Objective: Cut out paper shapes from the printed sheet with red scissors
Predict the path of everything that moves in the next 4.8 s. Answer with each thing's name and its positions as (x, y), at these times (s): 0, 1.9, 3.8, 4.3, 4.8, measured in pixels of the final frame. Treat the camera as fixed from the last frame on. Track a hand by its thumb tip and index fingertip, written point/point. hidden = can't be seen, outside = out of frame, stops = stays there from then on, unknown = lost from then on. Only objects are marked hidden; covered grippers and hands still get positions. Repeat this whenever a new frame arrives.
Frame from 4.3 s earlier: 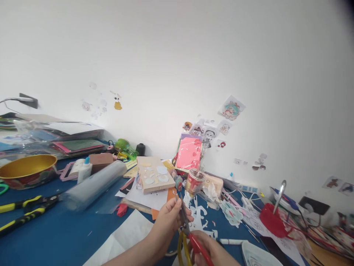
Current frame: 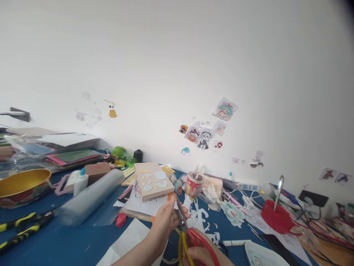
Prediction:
red and yellow scissors: (186, 231) (193, 236) hidden hidden hidden
small printed paper cutout: hidden (185, 209) (182, 207) (178, 203) (172, 200)
left hand: (178, 196)/(180, 204) (188, 213)/(185, 227) (186, 206)/(193, 208) (179, 200)/(184, 202) (172, 198)/(174, 199)
right hand: (190, 251)/(184, 249) (187, 253)/(182, 240) unknown

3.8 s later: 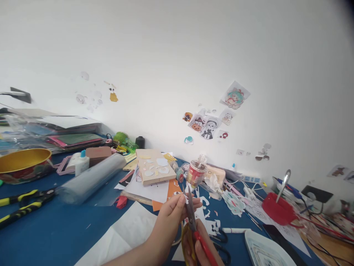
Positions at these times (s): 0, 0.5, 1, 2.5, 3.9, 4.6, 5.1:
small printed paper cutout: (184, 194) (180, 190) (173, 187) (173, 189) (174, 188) (175, 192) (179, 198)
left hand: (188, 193)/(194, 195) (180, 186)/(185, 189) (173, 184)/(175, 186) (174, 186)/(176, 191) (174, 185)/(176, 192) (174, 187)/(176, 192) (181, 192)/(181, 197)

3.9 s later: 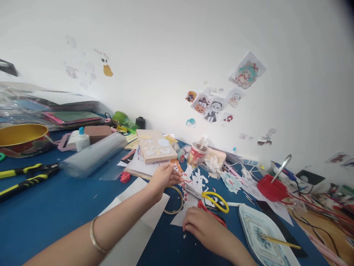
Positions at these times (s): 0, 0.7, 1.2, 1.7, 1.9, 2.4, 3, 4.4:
small printed paper cutout: (175, 167) (176, 171) (180, 176) (183, 178) (190, 191) (196, 197) (196, 197) (195, 186)
left hand: (175, 165)/(177, 170) (175, 166)/(176, 171) (181, 171)/(181, 175) (189, 183)/(190, 182) (191, 193)/(196, 194) (198, 198)/(192, 203) (192, 197)/(190, 203) (197, 190)/(205, 185)
right hand: (187, 224)/(185, 232) (181, 195)/(180, 199) (197, 208)/(191, 209) (200, 202)/(196, 201) (203, 201)/(198, 199) (203, 205)/(197, 202) (206, 200)/(199, 198) (208, 184)/(207, 191)

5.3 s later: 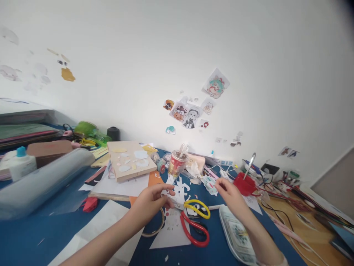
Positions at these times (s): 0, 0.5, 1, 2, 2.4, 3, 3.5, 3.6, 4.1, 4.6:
small printed paper cutout: (165, 193) (165, 193) (165, 194) (170, 198) (172, 199) (170, 200) (170, 201) (170, 202) (173, 200) (158, 187)
tiny paper scrap: (216, 181) (217, 188) hidden hidden hidden hidden hidden hidden hidden hidden
left hand: (172, 196)/(175, 190) (170, 198)/(172, 192) (171, 197)/(173, 193) (174, 196)/(169, 198) (168, 201)/(169, 208) (168, 202)/(167, 211) (167, 203)/(166, 212) (168, 202)/(167, 211) (170, 201)/(169, 212) (165, 185)/(161, 192)

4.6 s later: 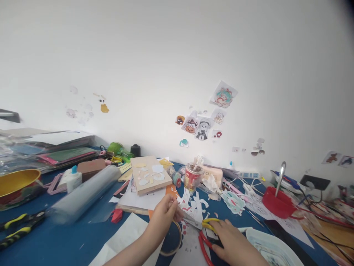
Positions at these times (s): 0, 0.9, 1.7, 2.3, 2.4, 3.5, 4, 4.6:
red and yellow scissors: (202, 229) (202, 213) (190, 224) (190, 225) (190, 224) (188, 227) stops
left hand: (180, 198)/(177, 205) (176, 191)/(173, 198) (180, 199)/(179, 208) (178, 198)/(176, 210) (178, 198)/(175, 210) (182, 203)/(177, 217) stops
right hand: (219, 245)/(208, 226) (196, 222)/(198, 222) (189, 240)/(187, 234) (188, 241)/(189, 231) (189, 242)/(189, 232) (191, 243)/(184, 234) (192, 246)/(185, 235) (183, 243)/(182, 239)

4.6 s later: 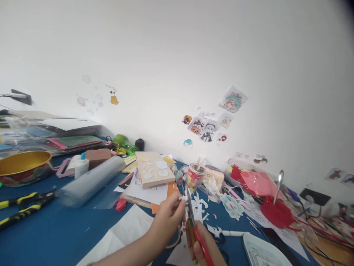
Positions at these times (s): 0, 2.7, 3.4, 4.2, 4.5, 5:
small printed paper cutout: (183, 199) (185, 200) (185, 200) (182, 197) (179, 192) (183, 199)
left hand: (186, 199)/(180, 210) (184, 202)/(181, 214) (185, 200)/(182, 211) (184, 198)/(179, 209) (178, 194)/(174, 204) (183, 200)/(179, 210)
right hand: (186, 237)/(183, 234) (185, 240)/(186, 234) (189, 237)/(187, 225) (184, 243)/(185, 239) (184, 249)/(186, 241) unknown

